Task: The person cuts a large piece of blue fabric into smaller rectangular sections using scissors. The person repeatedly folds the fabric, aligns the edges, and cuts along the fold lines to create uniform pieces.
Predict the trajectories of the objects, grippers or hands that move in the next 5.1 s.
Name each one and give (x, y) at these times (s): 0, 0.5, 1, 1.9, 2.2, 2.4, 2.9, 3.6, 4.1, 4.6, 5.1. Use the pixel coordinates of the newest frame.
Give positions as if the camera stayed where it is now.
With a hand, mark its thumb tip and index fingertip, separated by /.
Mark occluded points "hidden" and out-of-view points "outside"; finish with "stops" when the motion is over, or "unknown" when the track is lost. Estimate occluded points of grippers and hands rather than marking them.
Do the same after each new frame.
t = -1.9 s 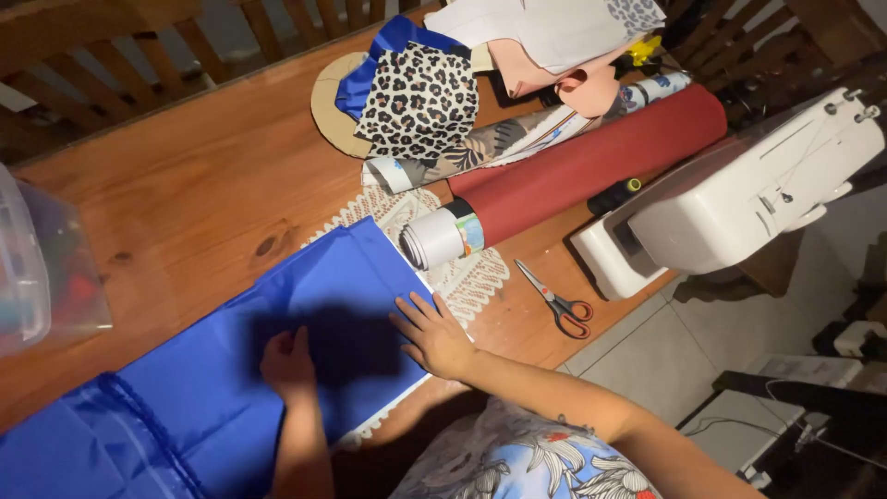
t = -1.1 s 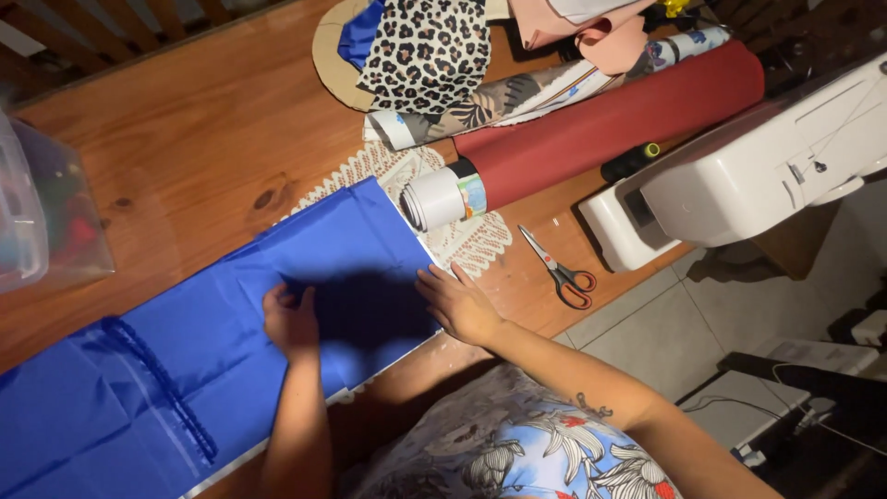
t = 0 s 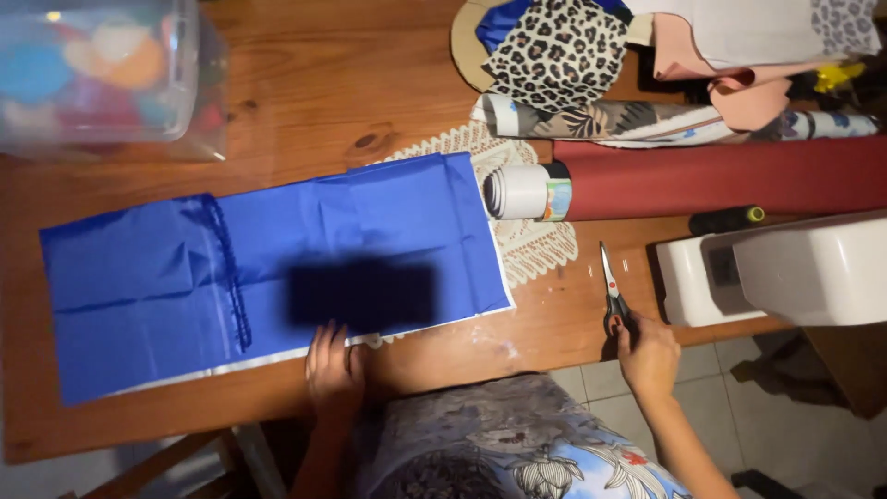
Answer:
scissors with red and black handles: (614, 301) (617, 303) (502, 355) (415, 386) (406, 385) (410, 377) (397, 370) (396, 370) (398, 369) (400, 364) (399, 353)
long blue fabric strip: (270, 272) (270, 272) (270, 272) (270, 272) (270, 272) (270, 272) (273, 277) (277, 276) (280, 275) (284, 278) (288, 279)
left hand: (352, 347)/(343, 328) (371, 347)/(361, 331) (462, 354)/(462, 343) (348, 351)/(359, 338) (349, 355)/(359, 341) (351, 356)/(361, 341) (376, 326)/(380, 345) (385, 320)/(387, 343) (386, 321)/(384, 337) (386, 326)/(386, 341) (388, 328)/(391, 342)
right hand: (623, 330)/(630, 314) (614, 316)/(628, 318) (523, 374)/(511, 346) (431, 389)/(428, 417) (421, 391)/(418, 417) (419, 387)/(417, 408) (396, 383)/(407, 395) (394, 382)/(405, 397) (393, 382)/(403, 398) (392, 375)/(401, 390) (390, 364)/(396, 381)

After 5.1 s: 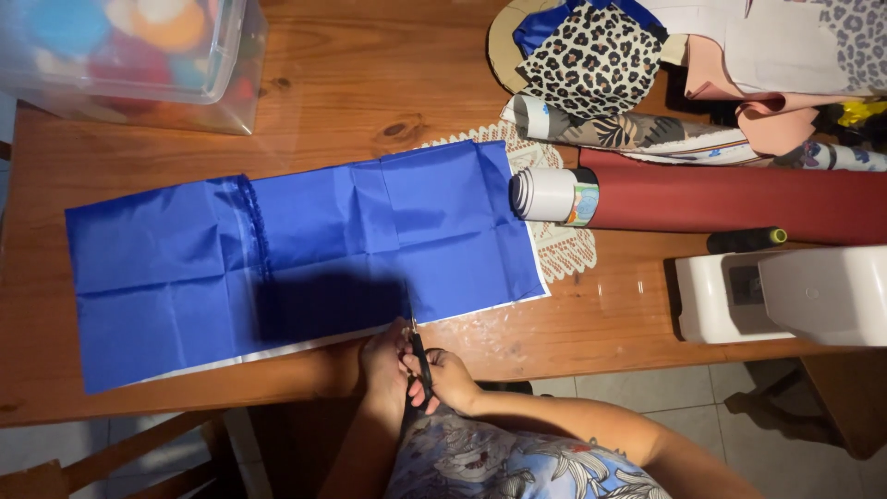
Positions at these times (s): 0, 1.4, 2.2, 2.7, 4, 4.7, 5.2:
scissors with red and black handles: (417, 344) (413, 319) (414, 302) (415, 302) (399, 252) (385, 168) (547, 232)
long blue fabric strip: (305, 261) (307, 264) (314, 265) (305, 267) (305, 267) (305, 267) (202, 267)
left hand: (401, 321)/(403, 335) (405, 328)/(405, 349) (407, 325)/(404, 340) (418, 348)/(421, 315) (433, 349)/(424, 306) (432, 355)/(423, 311) (389, 365)/(387, 318)
right hand: (403, 356)/(406, 374) (411, 335)/(407, 348) (407, 313)/(407, 343) (410, 310)/(410, 333) (386, 261)/(403, 283) (371, 171)/(379, 204) (533, 237)/(553, 254)

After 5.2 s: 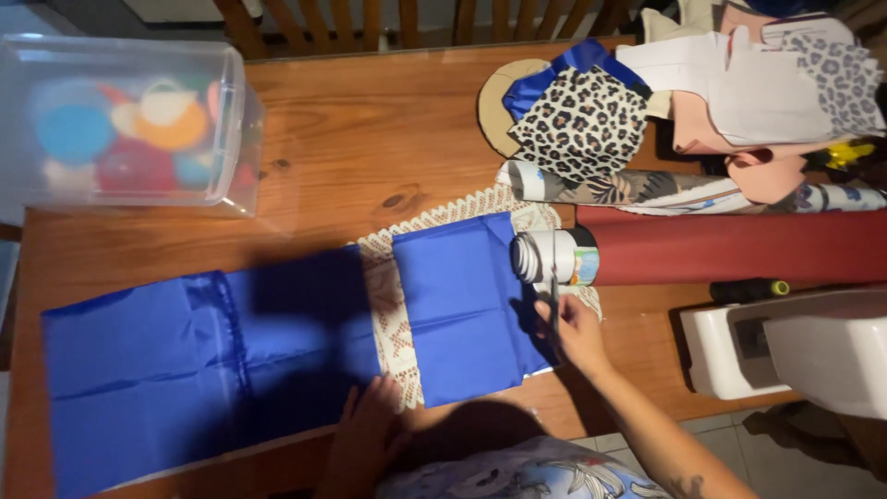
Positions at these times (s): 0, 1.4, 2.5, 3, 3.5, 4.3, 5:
scissors with red and black handles: (553, 298) (621, 420) (571, 479) (561, 466) (551, 445) (558, 473) (566, 441)
long blue fabric strip: (215, 363) (228, 328) stops
small blue fabric rectangle: (467, 308) (450, 381) (542, 386) (545, 394) (547, 395) (561, 418) (567, 424)
left hand: (404, 437)/(399, 389) (399, 330)/(414, 310) (550, 391)/(561, 356) (554, 396)/(563, 358) (554, 400)/(564, 364) (570, 444)/(578, 395) (574, 468)/(580, 406)
right hand: (540, 305)/(560, 320) (604, 434)/(605, 445) (547, 493)/(532, 492) (552, 466)/(526, 488) (543, 444)/(511, 459) (545, 473)/(531, 490) (550, 439)/(535, 459)

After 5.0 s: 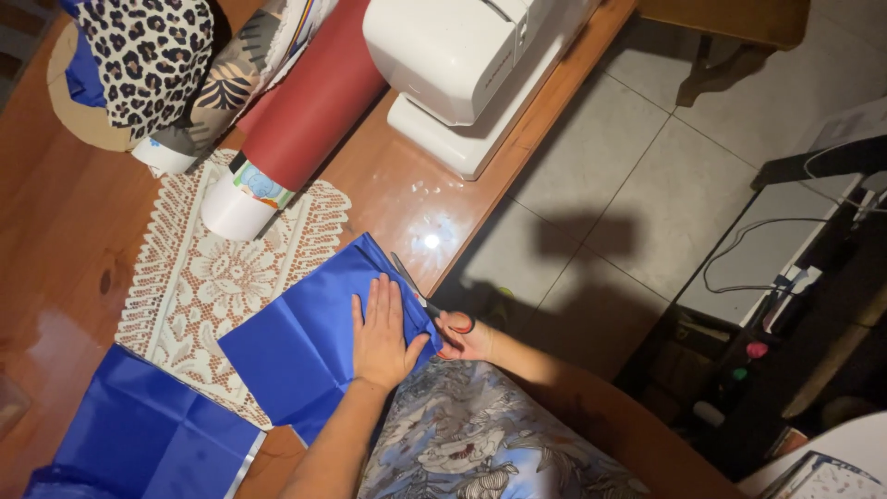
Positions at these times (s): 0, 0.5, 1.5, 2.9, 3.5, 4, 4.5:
scissors with red and black handles: (432, 310) (421, 298) (506, 277) (416, 213) stops
small blue fabric rectangle: (330, 337) (328, 337) (338, 331) (301, 317) (289, 332) (290, 329) (282, 333)
left hand: (431, 335)/(395, 284) (434, 341)/(402, 285) (347, 290)/(324, 256) (259, 348)/(256, 358) (268, 352)/(274, 352) (274, 352)/(281, 346) (262, 360)/(270, 354)
right hand: (438, 312)/(440, 337) (436, 297)/(431, 324) (500, 297)/(503, 324) (435, 226)/(432, 200) (308, 348)/(278, 332) (292, 368)/(258, 349) (293, 367)/(258, 348)

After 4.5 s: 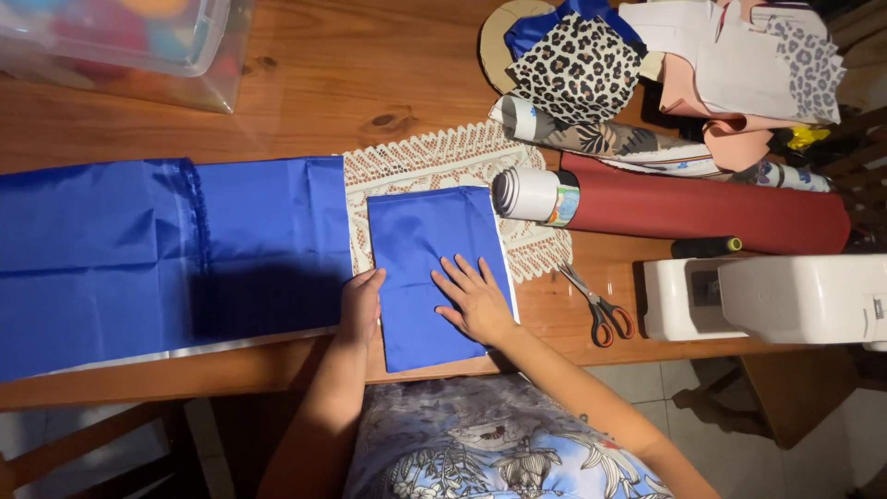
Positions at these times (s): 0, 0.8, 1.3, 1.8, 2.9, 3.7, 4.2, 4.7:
scissors with red and black handles: (597, 304) (597, 304) (597, 304) (597, 304) (595, 306) (490, 401) (487, 391) (488, 389)
left hand: (385, 271)/(380, 270) (381, 279)/(385, 280) (429, 257)/(419, 220) (431, 263)/(413, 207) (487, 314)/(499, 287) (486, 309)/(497, 282) stops
right hand: (435, 310)/(430, 272) (433, 312)/(429, 273) (439, 317)/(433, 279) (463, 348)/(452, 301) (598, 332)/(612, 319) (489, 417)/(483, 433) (471, 401)/(467, 431) (469, 390)/(466, 421)

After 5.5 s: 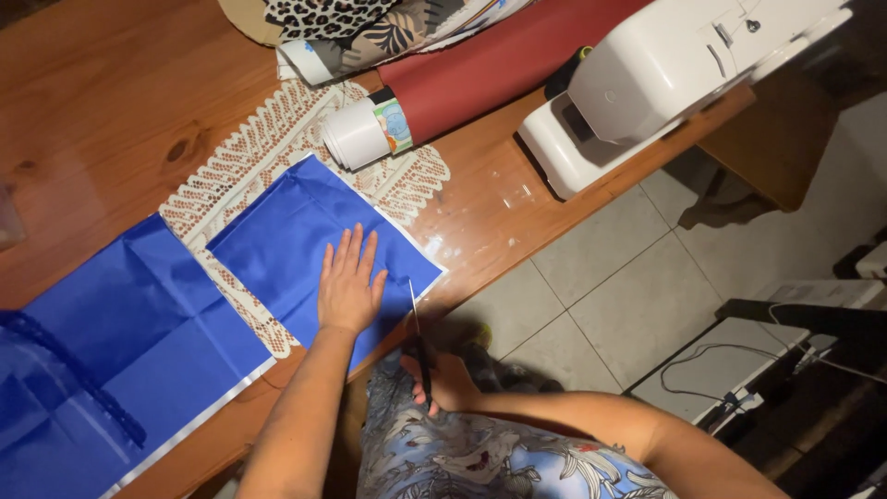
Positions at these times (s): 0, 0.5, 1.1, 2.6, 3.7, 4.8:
scissors with red and black handles: (420, 348) (423, 345) (422, 328) (423, 303) (422, 292) (420, 289)
right hand: (402, 359)/(410, 380) (400, 357)/(408, 366) (400, 346)/(411, 365) (404, 328)/(415, 342) (402, 309)/(422, 326) (401, 311)/(427, 323)

